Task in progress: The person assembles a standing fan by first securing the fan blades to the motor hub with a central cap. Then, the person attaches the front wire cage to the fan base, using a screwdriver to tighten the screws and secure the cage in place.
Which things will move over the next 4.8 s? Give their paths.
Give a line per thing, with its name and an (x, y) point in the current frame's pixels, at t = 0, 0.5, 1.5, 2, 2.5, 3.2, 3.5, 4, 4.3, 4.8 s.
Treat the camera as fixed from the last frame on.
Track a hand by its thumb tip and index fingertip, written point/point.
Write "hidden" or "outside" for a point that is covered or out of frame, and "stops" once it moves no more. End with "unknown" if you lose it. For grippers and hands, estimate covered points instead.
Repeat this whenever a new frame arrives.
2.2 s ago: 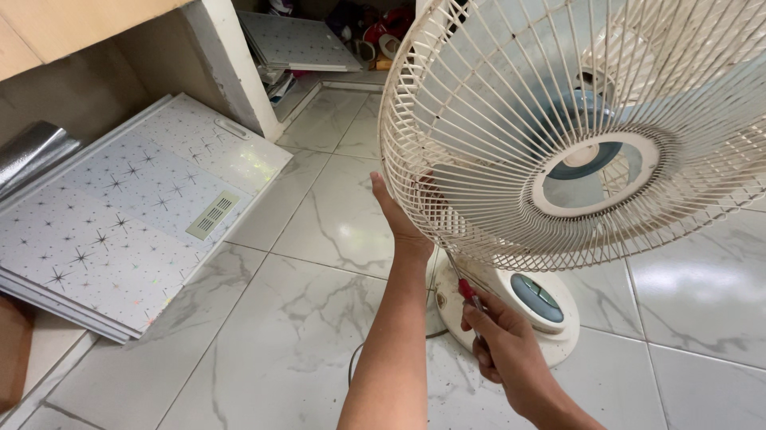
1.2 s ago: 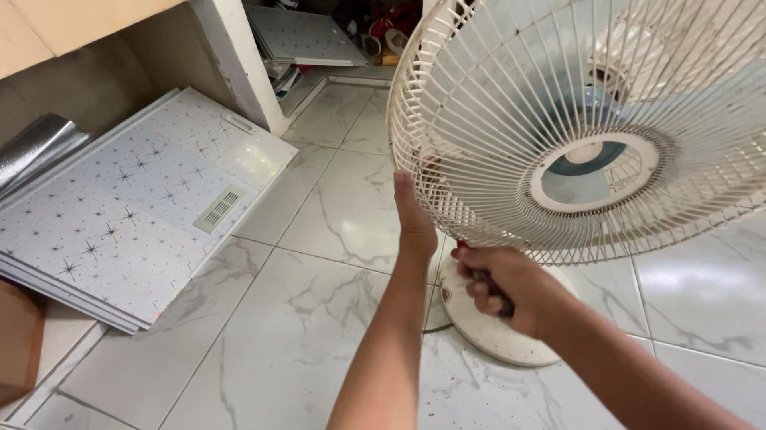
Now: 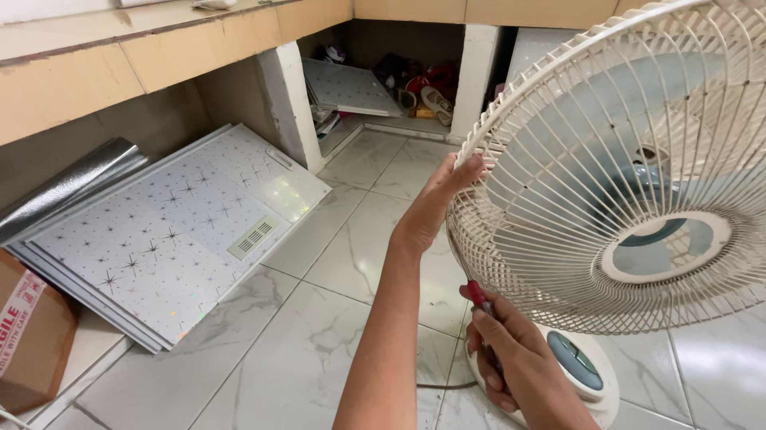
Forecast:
white electric fan with wire cage: (640, 236) (616, 235) (585, 220) (591, 220) (587, 215) (594, 216) (592, 225) (571, 217) (570, 208) (543, 207)
screwdriver with red and dark handle: (480, 302) (469, 314) (562, 363) (563, 366) (563, 366) (564, 355) (557, 352) (546, 348) (576, 341) (550, 347)
left hand: (474, 167)/(482, 156) (429, 184)/(455, 174) (446, 266)/(480, 238) (455, 269)/(491, 242) (455, 264)/(482, 239) (466, 258)/(485, 238) (459, 256)/(470, 237) (459, 251)/(458, 233) (473, 244)/(461, 223) (453, 279)/(469, 254)
right hand: (475, 308)/(469, 315) (468, 322)/(458, 332) (556, 376)/(554, 354) (563, 372)/(552, 374) (563, 377)/(548, 376) (563, 361)/(550, 353) (557, 363)/(549, 364) (541, 357)/(539, 338) (583, 338)/(568, 343) (562, 344)/(546, 348)

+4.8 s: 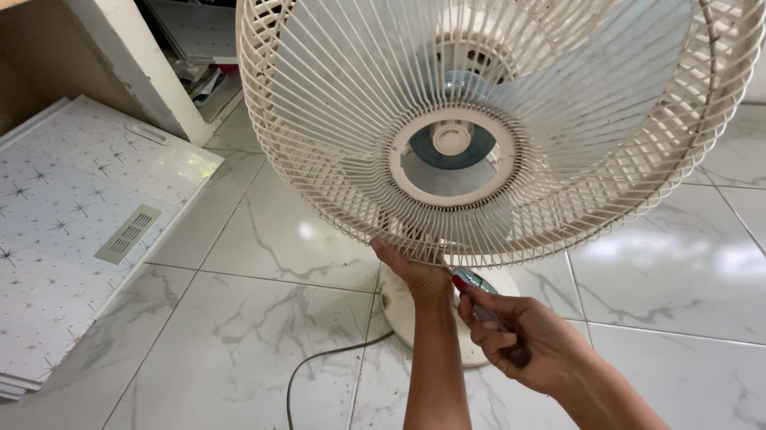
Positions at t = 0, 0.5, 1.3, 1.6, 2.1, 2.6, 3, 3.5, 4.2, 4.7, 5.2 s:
white electric fan with wire cage: (455, 152) (441, 147) (454, 144) (455, 141) (455, 143) (452, 149) (443, 154) (461, 151) (476, 146) (477, 154) (491, 155)
screwdriver with red and dark handle: (473, 297) (470, 308) (491, 298) (489, 301) (491, 302) (491, 293) (479, 285) (471, 299) (477, 300) (477, 309) (476, 310)
left hand: (372, 244)/(390, 213) (363, 235)/(380, 197) (372, 235)/(383, 200) (372, 233)/(385, 198) (371, 234)/(382, 201) (364, 235)/(388, 199) (359, 241)/(377, 206) (368, 234)/(382, 198) (376, 252)/(401, 207) (367, 245)/(390, 206) (375, 240)/(394, 200)
right hand: (483, 292)/(469, 299) (483, 318)/(477, 311) (497, 307)/(493, 302) (495, 309)/(492, 304) (495, 310)/(491, 305) (499, 289)/(493, 303) (487, 276)/(476, 283) (484, 302)/(475, 304) (481, 294)/(474, 302) (488, 298)/(463, 309) (483, 298)/(460, 304)

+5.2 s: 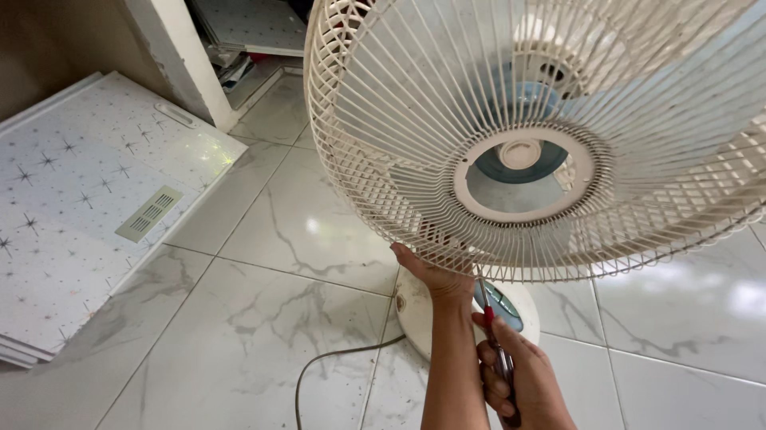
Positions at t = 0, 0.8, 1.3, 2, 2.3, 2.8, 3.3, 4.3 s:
white electric fan with wire cage: (519, 168) (498, 166) (448, 157) (458, 163) (470, 163) (480, 171) (491, 187) (476, 202)
screwdriver with red and dark handle: (492, 327) (545, 330) (546, 291) (507, 292) (504, 290) (500, 294) (619, 300) (686, 206)
left hand: (392, 246)/(414, 206) (401, 244)/(416, 212) (581, 266)/(566, 226) (530, 215)/(631, 137) (558, 168)/(643, 48) (572, 167)/(653, 54) (635, 90)/outside (665, 90)/outside
right hand: (501, 316)/(476, 319) (539, 325)/(522, 323) (551, 295)/(530, 286) (515, 290)/(492, 277) (508, 282)/(502, 291) (509, 289)/(491, 286) (623, 309)/(614, 282) (701, 213)/(679, 184)

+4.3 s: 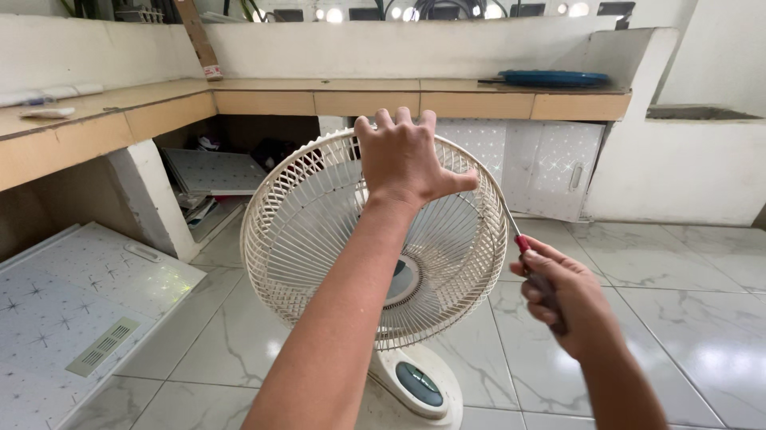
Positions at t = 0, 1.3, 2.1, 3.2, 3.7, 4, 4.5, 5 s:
white electric fan with wire cage: (383, 275) (375, 273) (379, 272) (373, 276) (372, 275) (375, 273) (370, 280) (376, 295)
screwdriver with red and dark handle: (527, 253) (515, 243) (515, 243) (517, 230) (562, 209) (574, 204) (554, 245) (527, 253)
left hand: (477, 184)/(421, 138) (469, 186)/(416, 141) (467, 175)/(439, 125) (481, 188)/(471, 169) (488, 199)/(467, 170) (492, 203)/(468, 171) (494, 227)/(462, 180) (470, 179)/(439, 143)
right hand: (533, 256)/(520, 239) (520, 252)/(511, 232) (516, 254)/(512, 234) (517, 231)/(509, 220) (556, 199)/(545, 202) (567, 197)/(559, 197) (551, 260)/(556, 271) (528, 272)/(533, 233)

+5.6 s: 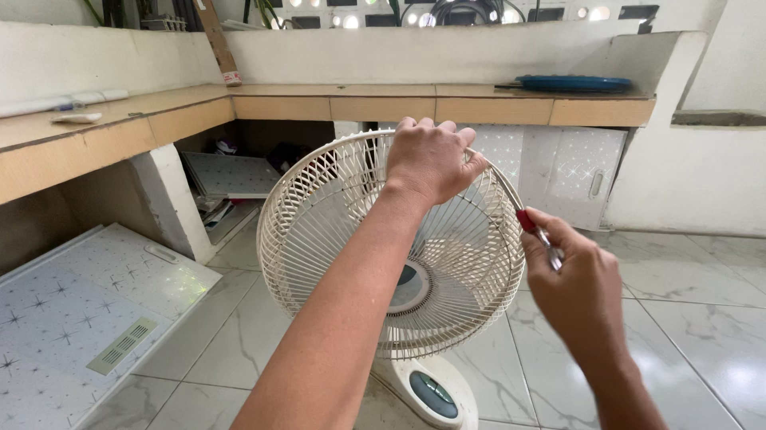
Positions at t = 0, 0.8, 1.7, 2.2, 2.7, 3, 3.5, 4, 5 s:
white electric fan with wire cage: (394, 281) (394, 275) (387, 274) (388, 267) (412, 269) (413, 263) (428, 249) (431, 241) (476, 253)
screwdriver with red and dark handle: (529, 226) (585, 246) (539, 196) (534, 198) (453, 145) (459, 141) (456, 141) (471, 126) (432, 189)
left hand: (483, 157)/(456, 155) (496, 157)/(452, 149) (477, 223)/(440, 156) (481, 214)/(453, 134) (392, 213)/(371, 127) (400, 206)/(377, 122) (446, 169)/(439, 129) (470, 168)/(453, 123) (385, 179)/(386, 175)
right hand: (524, 229)/(527, 203) (560, 276)/(578, 295) (507, 205)/(511, 182) (500, 204)/(522, 178) (434, 171)/(453, 118) (443, 170)/(457, 124) (446, 161)/(462, 140) (457, 140)/(465, 130) (443, 193)/(449, 188)

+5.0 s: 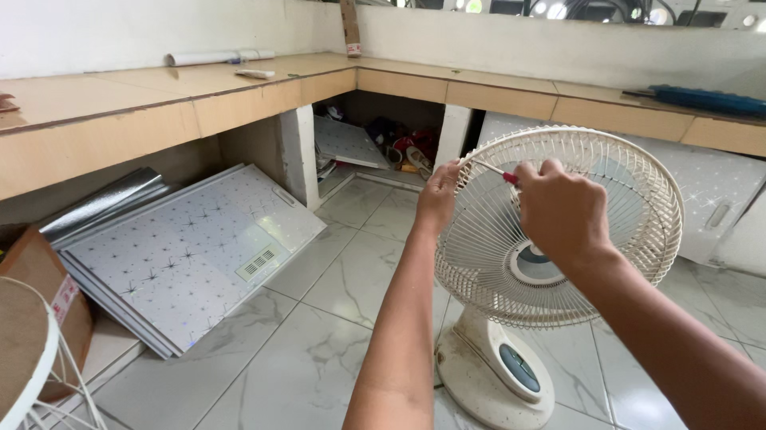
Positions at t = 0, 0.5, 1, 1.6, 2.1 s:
white electric fan with wire cage: (541, 254) (535, 251) (544, 243) (529, 237) (529, 237)
screwdriver with red and dark handle: (511, 179) (492, 176) (482, 169) (610, 123) (580, 181)
left hand: (460, 162)/(459, 159) (450, 163)/(453, 174) (453, 167)/(447, 160) (568, 160)/(554, 113) (581, 178)/(603, 194)
right hand: (523, 185)/(529, 181) (509, 188)/(507, 182) (491, 184)/(497, 177) (610, 146)/(618, 123) (638, 149)/(610, 154)

